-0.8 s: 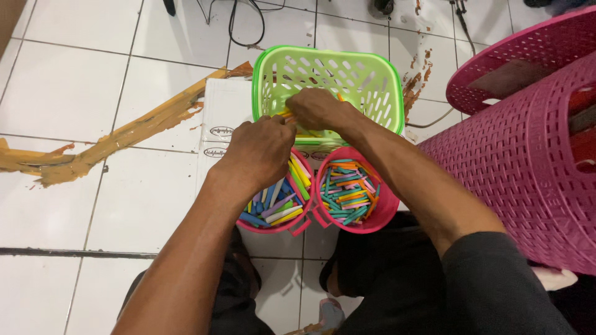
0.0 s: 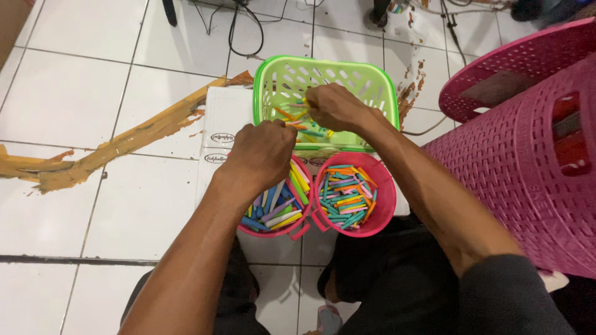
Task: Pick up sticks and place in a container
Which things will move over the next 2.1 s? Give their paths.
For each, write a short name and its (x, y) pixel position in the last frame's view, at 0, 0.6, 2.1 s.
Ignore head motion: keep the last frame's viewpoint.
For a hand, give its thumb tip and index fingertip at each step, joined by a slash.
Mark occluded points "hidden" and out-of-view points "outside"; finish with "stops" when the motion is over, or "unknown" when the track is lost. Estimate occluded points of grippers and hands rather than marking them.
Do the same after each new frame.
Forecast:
small yellow stick: (305, 102) (330, 137) (327, 129)
left hand: (278, 154)/(285, 144) (322, 132)/(332, 125) (323, 138)/(325, 128)
right hand: (314, 109)/(315, 111) (334, 144)/(328, 139) (335, 131)/(332, 124)

